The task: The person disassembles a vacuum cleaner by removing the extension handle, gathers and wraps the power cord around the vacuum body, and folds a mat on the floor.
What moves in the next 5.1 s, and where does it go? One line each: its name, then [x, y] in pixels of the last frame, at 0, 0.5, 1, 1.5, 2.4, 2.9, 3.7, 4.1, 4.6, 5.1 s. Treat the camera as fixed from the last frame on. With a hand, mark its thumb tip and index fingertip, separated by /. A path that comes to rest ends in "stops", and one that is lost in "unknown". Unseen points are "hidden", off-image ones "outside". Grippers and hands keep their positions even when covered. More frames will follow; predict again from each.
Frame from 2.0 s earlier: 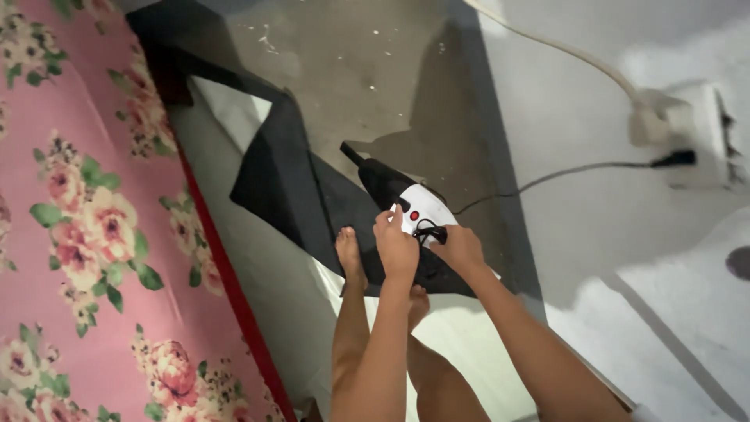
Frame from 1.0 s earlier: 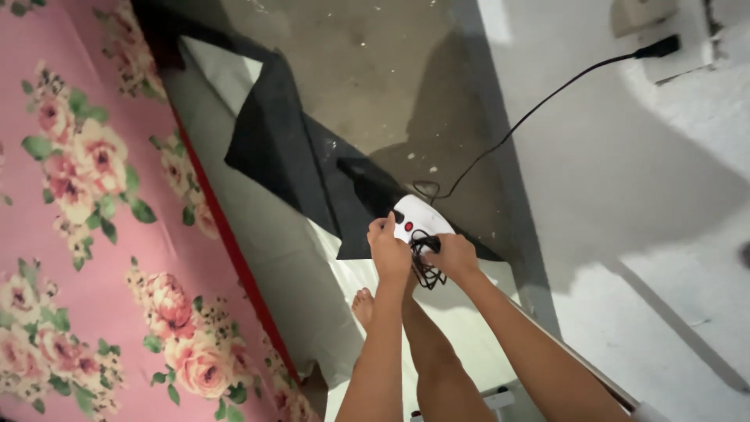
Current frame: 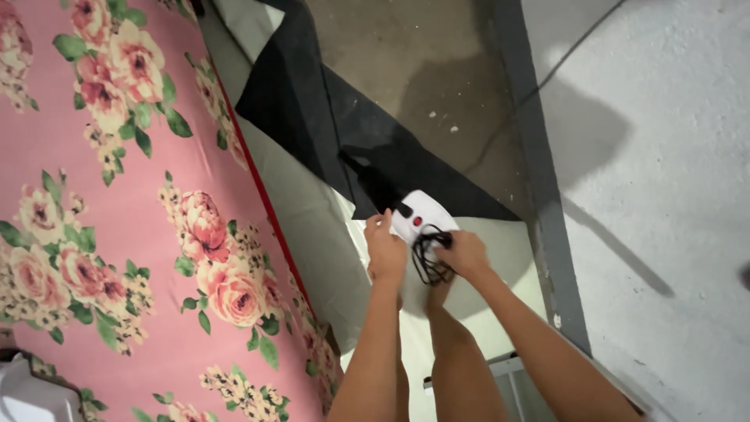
white and black corded vacuum cleaner: [418, 213] [464, 215] [535, 237] [568, 258] [580, 246] [584, 235] [588, 313] [572, 299] [534, 261] [471, 232]
left hand: [390, 237]/[388, 211] [414, 251]/[414, 225] [504, 262]/[512, 235] [557, 280]/[569, 256] [563, 282]/[576, 259] [576, 282]/[589, 260] [575, 319]/[591, 301] [562, 317]/[580, 299] [521, 281]/[531, 261] [464, 259]/[468, 236]
right hand: [435, 250]/[443, 242] [477, 253]/[490, 248] [539, 278]/[548, 277] [564, 295]/[569, 296] [577, 283]/[581, 280] [578, 270]/[583, 272] [580, 348]/[582, 354] [562, 335]/[567, 338] [534, 304]/[539, 298] [481, 273]/[487, 268]

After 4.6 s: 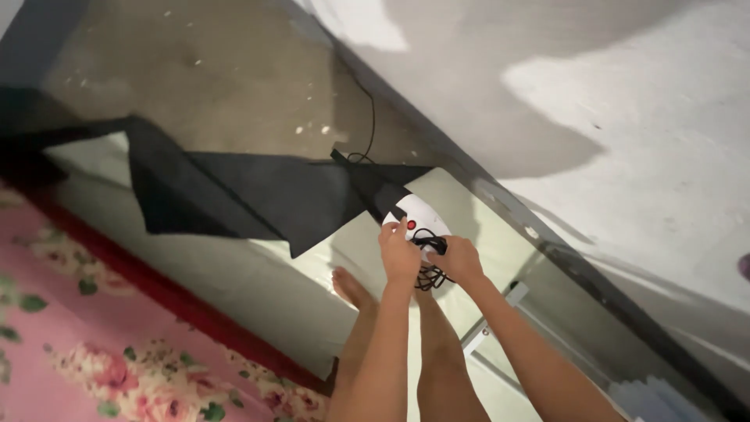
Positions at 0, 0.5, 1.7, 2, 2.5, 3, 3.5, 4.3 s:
white and black corded vacuum cleaner: [410, 217] [340, 227] [264, 201] [308, 208] [251, 194] [289, 206] [241, 185] [249, 178]
left hand: [406, 243]/[406, 219] [342, 257]/[336, 234] [284, 265]/[275, 245] [293, 262]/[285, 240] [276, 258]/[265, 237] [266, 250]/[253, 230] [264, 251]/[250, 232] [268, 239]/[255, 222]
right hand: [429, 256]/[437, 246] [367, 258]/[374, 248] [289, 226]/[300, 217] [333, 235]/[345, 225] [278, 218]/[288, 207] [313, 230]/[326, 221] [271, 209]/[281, 199] [282, 194]/[290, 182]

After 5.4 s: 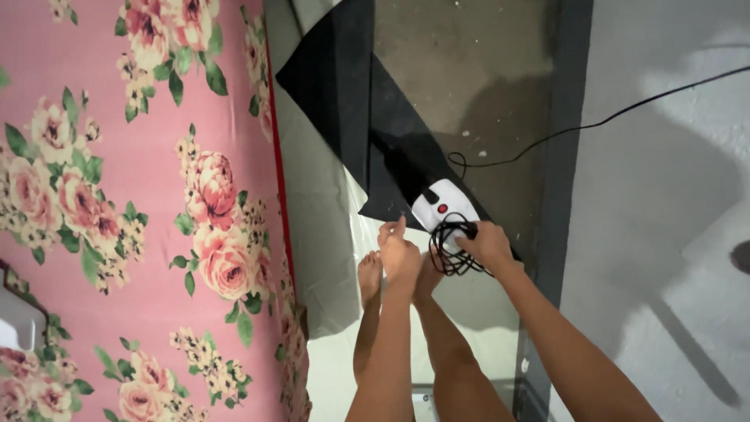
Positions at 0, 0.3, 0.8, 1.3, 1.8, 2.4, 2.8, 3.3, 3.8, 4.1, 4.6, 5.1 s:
white and black corded vacuum cleaner: [439, 203] [446, 239] [445, 225] [506, 296] [493, 281] [498, 290] [478, 308] [454, 295] [492, 329] [469, 304] [507, 316] [491, 283]
left hand: [403, 244]/[404, 222] [400, 255]/[401, 231] [410, 273]/[414, 251] [443, 299]/[451, 278] [455, 318]/[464, 296] [455, 324]/[463, 301] [443, 322]/[451, 301] [443, 325]/[449, 302] [460, 329]/[468, 308] [457, 330]/[465, 306] [460, 326]/[470, 305] [478, 312]/[484, 284]
right hand: [456, 242]/[468, 236] [462, 275]/[472, 270] [450, 264]/[461, 263] [516, 336]/[524, 331] [499, 318]/[505, 315] [505, 328]/[512, 323] [496, 345]/[501, 338] [462, 334]/[470, 328] [501, 371]/[511, 364] [471, 341]/[482, 337] [506, 358]/[514, 357] [486, 317]/[493, 318]

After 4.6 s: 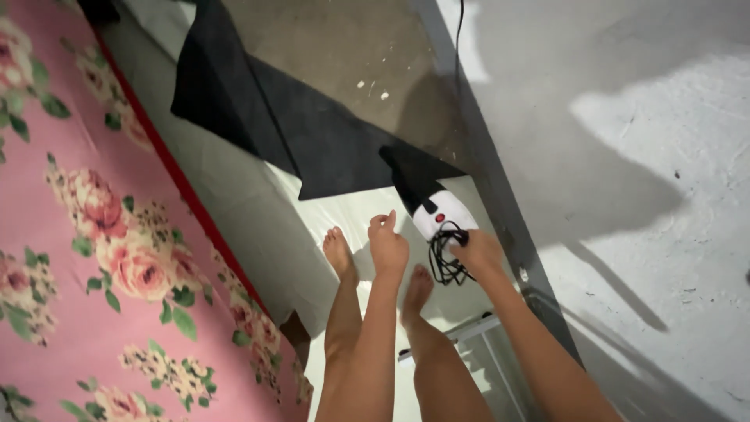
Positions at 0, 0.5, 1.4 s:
white and black corded vacuum cleaner: [438, 211] [411, 187] [482, 226]
left hand: [393, 237]/[395, 213] [412, 220]/[408, 193] [473, 255]/[466, 209]
right hand: [452, 249]/[462, 246] [418, 220]/[427, 219] [482, 262]/[495, 260]

